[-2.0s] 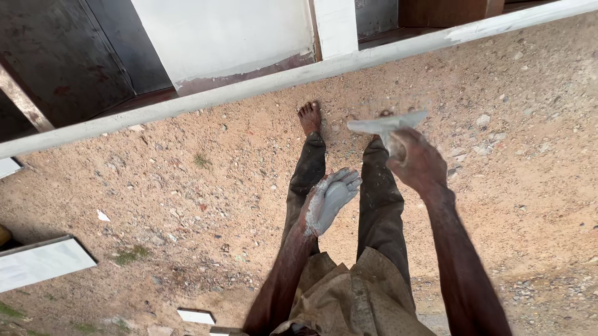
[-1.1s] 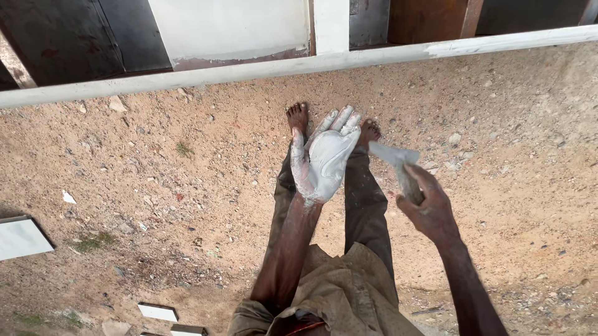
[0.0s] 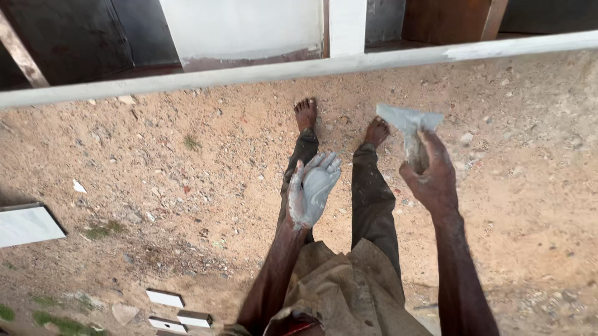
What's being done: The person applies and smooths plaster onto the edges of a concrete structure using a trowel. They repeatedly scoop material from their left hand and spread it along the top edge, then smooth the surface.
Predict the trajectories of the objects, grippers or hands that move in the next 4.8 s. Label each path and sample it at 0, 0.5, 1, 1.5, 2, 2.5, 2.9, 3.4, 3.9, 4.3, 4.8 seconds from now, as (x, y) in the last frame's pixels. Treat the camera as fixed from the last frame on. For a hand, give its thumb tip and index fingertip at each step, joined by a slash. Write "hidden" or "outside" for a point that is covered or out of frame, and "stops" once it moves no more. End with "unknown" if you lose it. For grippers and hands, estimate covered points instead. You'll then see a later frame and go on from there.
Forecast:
T-shaped plastering trowel: (411, 128) (477, 87) (444, 126) (444, 196) (494, 170) (425, 84) (435, 94) (433, 93) (437, 73) (430, 80) (441, 71)
lump of grey plaster: (317, 187) (328, 198) (326, 188) (394, 163) (359, 185) (323, 192) (330, 192) (332, 189) (332, 187) stops
left hand: (294, 164)/(321, 154) (305, 178)/(331, 165) (293, 170)/(329, 145) (370, 142)/(411, 131) (345, 156)/(372, 154) (314, 168)/(335, 168) (323, 167)/(344, 169) (327, 163)/(346, 166) (327, 161)/(348, 164) stops
right hand: (405, 164)/(424, 125) (508, 135)/(496, 84) (465, 178)/(444, 123) (446, 234)/(448, 192) (487, 204)/(490, 165) (395, 111)/(429, 92) (406, 119)/(441, 104) (406, 126)/(434, 102) (414, 121)/(444, 81) (405, 129)/(430, 93) (416, 118)/(450, 79)

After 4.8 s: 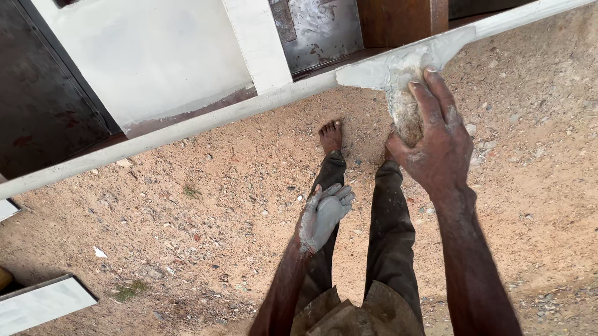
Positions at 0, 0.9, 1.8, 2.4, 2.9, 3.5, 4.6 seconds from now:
T-shaped plastering trowel: (404, 77) (440, 73) (441, 85) (441, 64) (442, 75) (403, 130) (473, 58)
lump of grey plaster: (327, 214) (331, 215) (341, 210) (341, 209) (347, 207) (342, 204) (363, 207)
left hand: (316, 188)/(341, 186) (323, 188)/(344, 189) (331, 181)/(354, 181) (332, 181)/(356, 181) (338, 181)/(362, 181) (331, 175)/(356, 175) (356, 181)/(377, 182)
right hand: (391, 132)/(415, 85) (417, 111)/(449, 84) (419, 126)/(443, 90) (436, 121)/(453, 73) (438, 134)/(458, 88) (403, 169)/(410, 134) (447, 107)/(483, 74)

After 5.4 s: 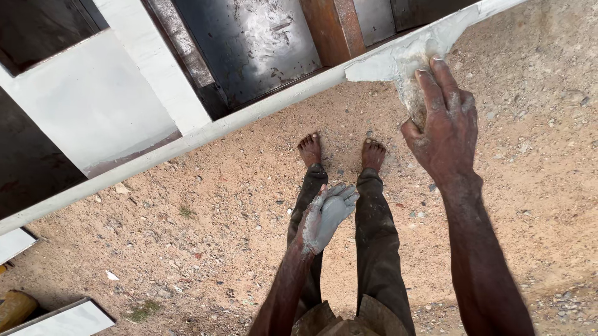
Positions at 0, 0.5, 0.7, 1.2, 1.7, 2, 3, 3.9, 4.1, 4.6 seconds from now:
T-shaped plastering trowel: (411, 68) (393, 112) (411, 83) (403, 69) (361, 127) (266, 144) (456, 141) (401, 73) (404, 130) (447, 212)
lump of grey plaster: (332, 214) (331, 212) (332, 211) (328, 211) (330, 218) (329, 221) (328, 201) (312, 224) (315, 216) (410, 188)
left hand: (320, 188)/(344, 185) (320, 189)/(343, 183) (322, 187)/(346, 183) (317, 186)/(341, 181) (319, 195)/(340, 190) (315, 197)/(340, 193) (299, 178)/(334, 162) (291, 202)/(319, 192) (293, 189)/(321, 173) (424, 179)/(438, 133)
right hand: (414, 124)/(422, 73) (396, 156)/(399, 118) (410, 137)/(425, 91) (398, 129)/(413, 81) (385, 171)/(374, 129) (319, 173)/(290, 140) (451, 172)/(458, 136) (399, 131)/(406, 87) (396, 162)/(405, 124) (483, 240)/(436, 203)

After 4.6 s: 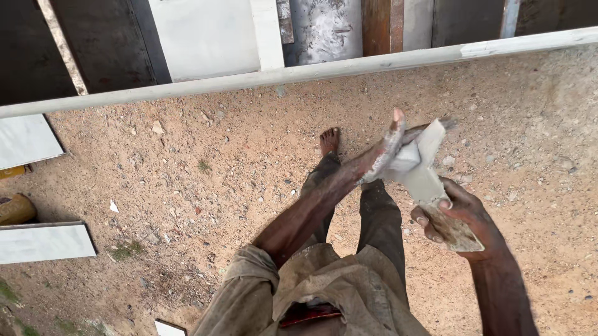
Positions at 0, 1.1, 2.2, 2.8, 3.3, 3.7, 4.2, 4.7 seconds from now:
T-shaped plastering trowel: (425, 185) (472, 181) (444, 88) (434, 96) (465, 77) (465, 73) (468, 96) (461, 74)
lump of grey plaster: (404, 157) (421, 138) (348, 203) (359, 196) (365, 192) (360, 190) (368, 186) (367, 184)
left hand: (415, 142)/(435, 127) (395, 106)/(435, 101) (345, 172)/(360, 179) (356, 167)/(373, 175) (363, 162)/(381, 170) (356, 160)/(375, 166) (368, 155)/(385, 165) (366, 153)/(384, 162)
right hand: (445, 204)/(420, 181) (469, 213)/(476, 167) (420, 112)/(448, 95) (420, 129)/(436, 102) (450, 120)/(471, 84) (452, 119)/(471, 80) (448, 127)/(475, 103) (448, 119)/(467, 79)

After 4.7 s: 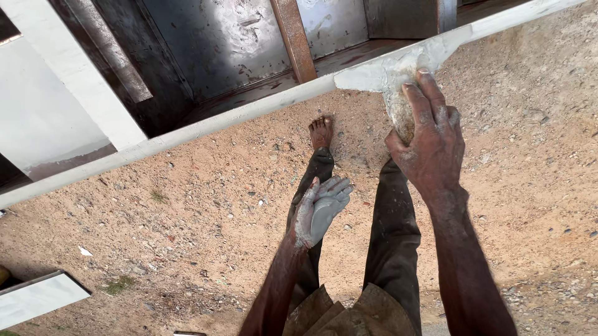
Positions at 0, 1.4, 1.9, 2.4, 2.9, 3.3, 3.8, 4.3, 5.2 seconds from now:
T-shaped plastering trowel: (399, 77) (442, 62) (460, 59) (449, 62) (452, 57) (419, 117) (472, 47) (483, 48) (499, 41)
lump of grey plaster: (323, 213) (340, 214) (349, 211) (345, 208) (350, 207) (351, 204) (354, 208) (363, 208) (367, 203)
left hand: (313, 180)/(339, 178) (334, 179)/(356, 181) (341, 179)/(365, 178) (338, 175)/(362, 176) (345, 175)/(368, 174) (346, 173)/(372, 172) (349, 174)/(370, 175) (359, 174)/(381, 175) (363, 169)/(385, 170)
right hand: (395, 135)/(408, 85) (423, 109)/(451, 76) (453, 120)/(472, 70) (441, 121)/(461, 74) (442, 119)/(463, 66) (420, 149)/(432, 111) (447, 77)/(484, 53) (461, 95)/(496, 60) (489, 99)/(510, 48)

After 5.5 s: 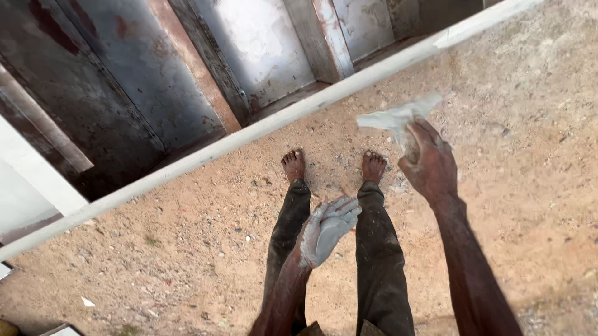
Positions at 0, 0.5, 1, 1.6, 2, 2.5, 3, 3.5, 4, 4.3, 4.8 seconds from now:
T-shaped plastering trowel: (402, 121) (404, 78) (444, 85) (436, 86) (406, 101) (437, 61) (426, 90) (431, 63) (442, 144) (440, 195) (481, 106)
lump of grey plaster: (329, 233) (327, 231) (328, 228) (339, 230) (341, 229) (345, 232) (346, 232) (345, 230) (338, 206) (372, 187) (354, 213)
left hand: (322, 199)/(349, 198) (320, 198)/(344, 195) (321, 198)/(345, 194) (332, 199)/(355, 200) (336, 197)/(359, 196) (336, 199)/(361, 198) (338, 199)/(361, 197) (336, 197)/(361, 195) (323, 177)/(344, 165) (337, 157)/(384, 137) (317, 185)/(352, 160)
right hand: (406, 154)/(410, 118) (407, 129)/(413, 84) (434, 123)/(456, 90) (422, 119)/(445, 89) (410, 127)/(421, 94) (439, 112)/(454, 64) (427, 129)/(433, 93) (433, 113)/(445, 67) (437, 176)/(436, 143) (429, 237)/(429, 192) (500, 151)/(493, 102)

